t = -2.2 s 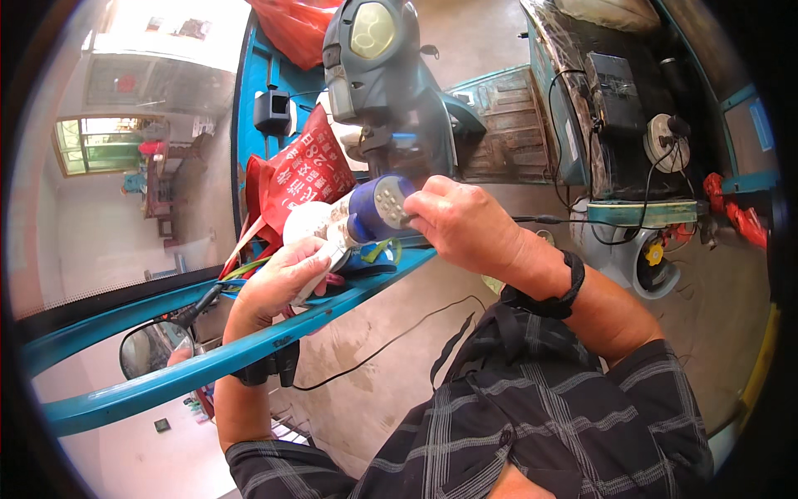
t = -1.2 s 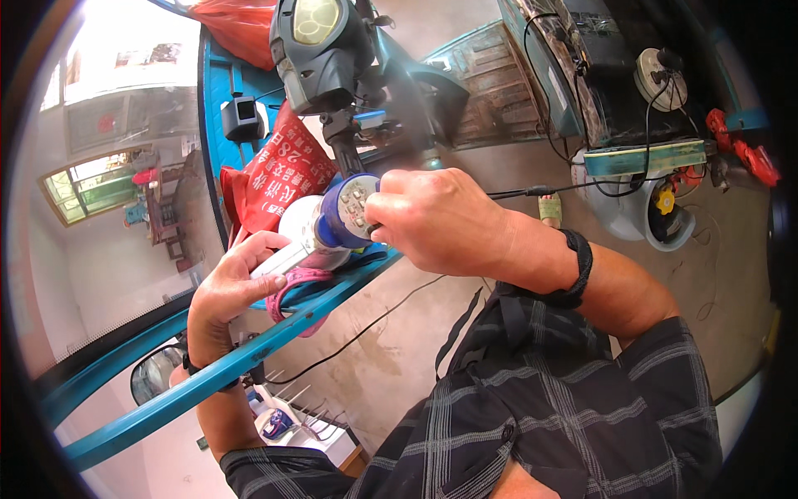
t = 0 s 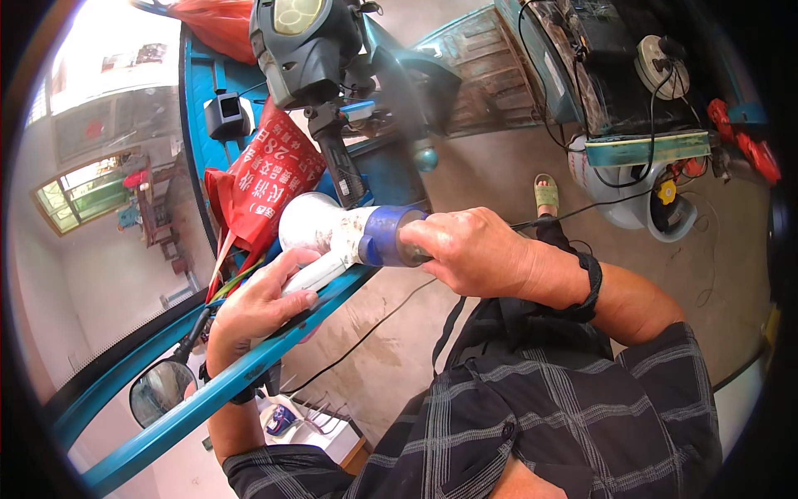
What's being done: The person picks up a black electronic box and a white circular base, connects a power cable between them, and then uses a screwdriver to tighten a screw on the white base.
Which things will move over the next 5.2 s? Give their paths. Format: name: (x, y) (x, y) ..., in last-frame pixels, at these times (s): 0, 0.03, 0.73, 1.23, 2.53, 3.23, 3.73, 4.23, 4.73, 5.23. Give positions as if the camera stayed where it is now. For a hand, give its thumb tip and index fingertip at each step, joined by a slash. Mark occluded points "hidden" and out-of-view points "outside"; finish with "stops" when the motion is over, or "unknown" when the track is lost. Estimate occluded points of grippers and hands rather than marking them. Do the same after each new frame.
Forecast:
white and blue megaphone: (353, 236) (353, 235) (365, 227) (368, 217) (327, 235) (365, 227) (366, 222) (373, 227) (365, 221) (361, 216)
black multi-head charging cable: (544, 221) (544, 221) (543, 221) (530, 217) (554, 211) (533, 225) (525, 223) stops
left hand: (317, 289)/(319, 258) (316, 288)/(318, 256) (321, 279)/(323, 251) (319, 272)/(321, 238) (262, 291)/(268, 254) (317, 275)/(319, 247) (315, 282)/(319, 245) (303, 284)/(314, 251) (316, 270)/(307, 248) (309, 262)/(310, 232)
right hand: (428, 258)/(410, 234) (429, 258)/(410, 233) (432, 253)/(417, 222) (427, 244)/(408, 206) (401, 250)/(374, 218) (427, 253)/(412, 224) (426, 246)/(409, 218) (427, 252)/(410, 223) (434, 235)/(432, 224) (460, 264)/(452, 247)

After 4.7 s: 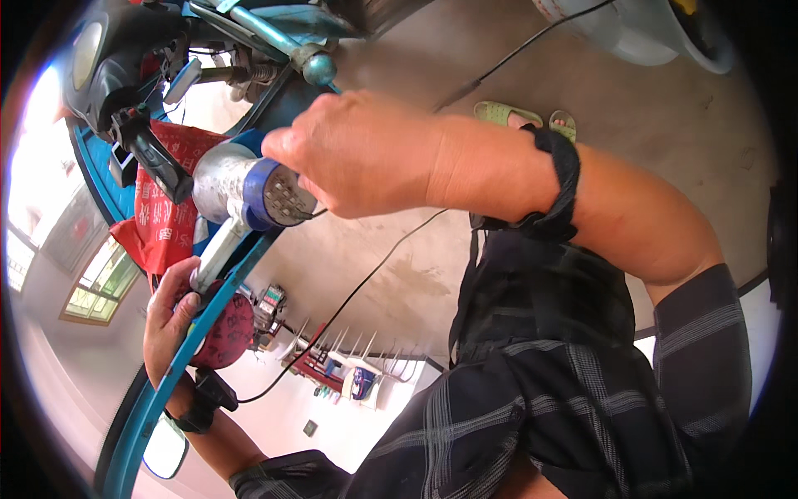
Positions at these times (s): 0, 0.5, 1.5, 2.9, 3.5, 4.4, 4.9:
white and blue megaphone: (246, 191) (245, 186) (132, 291) (136, 271) (150, 281) (174, 247) (175, 252)
black multi-head charging cable: (464, 91) (468, 89) outside (380, 37) stops
left hand: (197, 288)/(199, 259) (206, 273)/(199, 237) (127, 335)/(118, 315) (149, 363)/(145, 321) (150, 385)/(142, 335) (161, 370)/(151, 310) (169, 356)/(151, 315)
right hand: (309, 170)/(299, 156) (369, 196)/(345, 175) (190, 240)/(78, 236) (192, 275)/(111, 199) (175, 293)/(88, 230) (257, 257)/(167, 164) (263, 263)/(172, 173)

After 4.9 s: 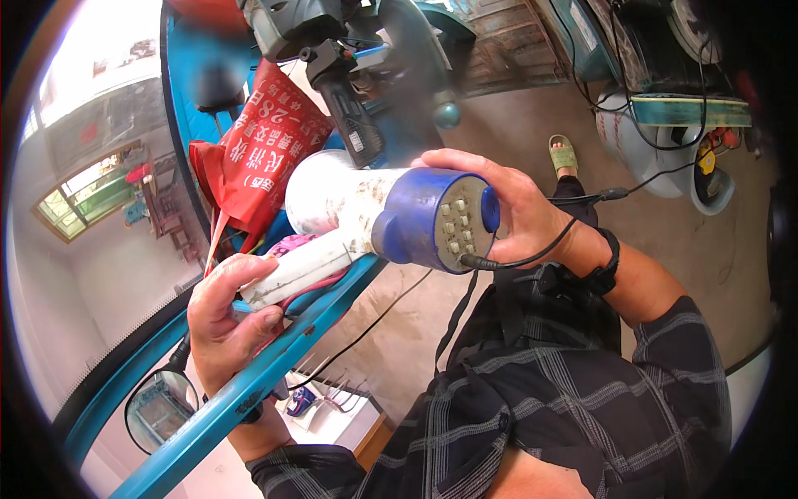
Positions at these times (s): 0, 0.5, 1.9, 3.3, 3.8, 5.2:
white and blue megaphone: (380, 212) (317, 246) (325, 217) (413, 253) (401, 251) (410, 250)
black multi-head charging cable: (611, 195) (611, 195) (611, 195) (611, 195) (611, 195) (685, 300)
left hand: (284, 311)/(269, 259) (239, 359)/(213, 294) (207, 343)/(177, 265) (232, 317)/(245, 258) (223, 286)/(240, 240) (278, 234)/(293, 232)
right hand: (455, 254)/(427, 152) (440, 299)/(395, 124) (449, 303)/(349, 66) (470, 316)/(473, 218) (546, 454)/(534, 457) (508, 345)/(501, 367)

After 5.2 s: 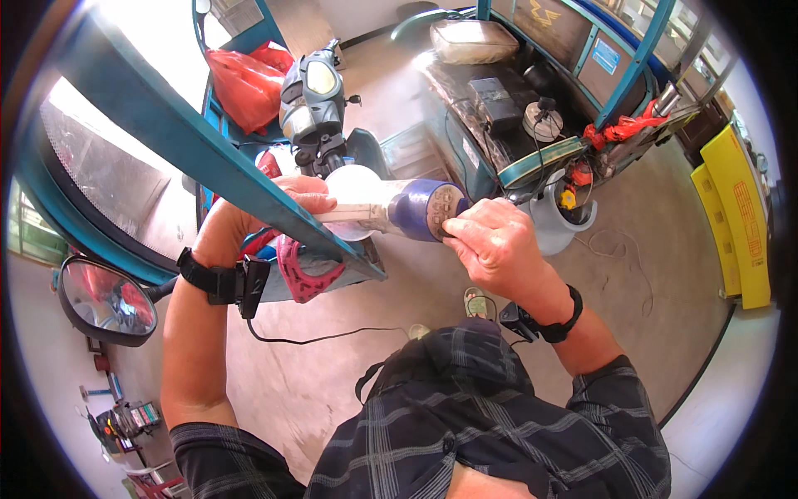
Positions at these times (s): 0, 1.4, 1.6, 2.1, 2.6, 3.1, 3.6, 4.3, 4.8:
white and blue megaphone: (387, 206) (388, 189) (380, 181) (369, 169) (368, 167) (371, 162) (369, 153) (369, 162) (348, 150)
black multi-head charging cable: (539, 195) (525, 175) (525, 175) hidden hidden hidden hidden hidden hidden
left hand: (319, 185)/(315, 202) (314, 190)/(315, 215) (301, 173)/(307, 202) (287, 186)/(298, 192) (293, 196)/(307, 193) (225, 224)/(224, 199) (345, 288)/(304, 251) (350, 177)/(334, 168) (316, 182)/(298, 178)
right hand: (452, 236)/(452, 225) (438, 229)/(416, 172) (436, 209)/(410, 147) (431, 173)/(398, 120) (433, 174)/(394, 125) (429, 172)/(397, 115) (422, 150)/(394, 101) (428, 163)/(395, 106) (421, 153)/(374, 101)

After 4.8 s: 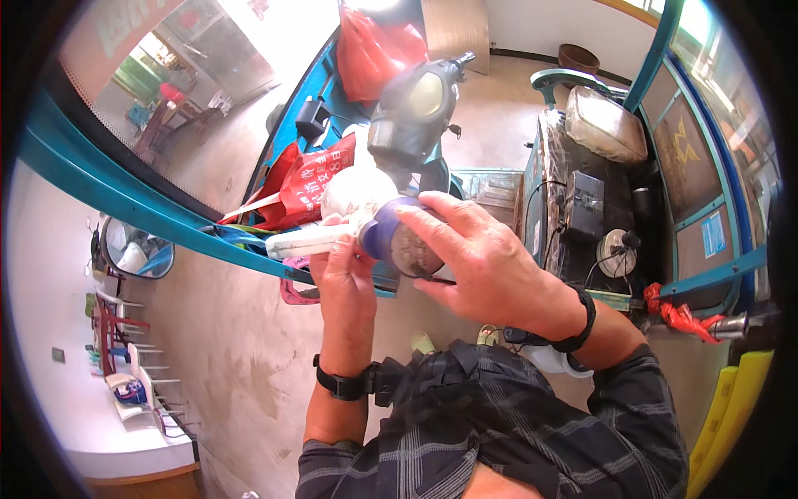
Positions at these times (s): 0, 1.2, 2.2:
white and blue megaphone: (374, 222) (342, 224) (347, 250)
left hand: (339, 228)/(334, 209) (333, 217)/(316, 203) (331, 241)/(320, 232)
right hand: (429, 269)/(404, 207) (425, 253)/(423, 224) (399, 287)/(407, 280)

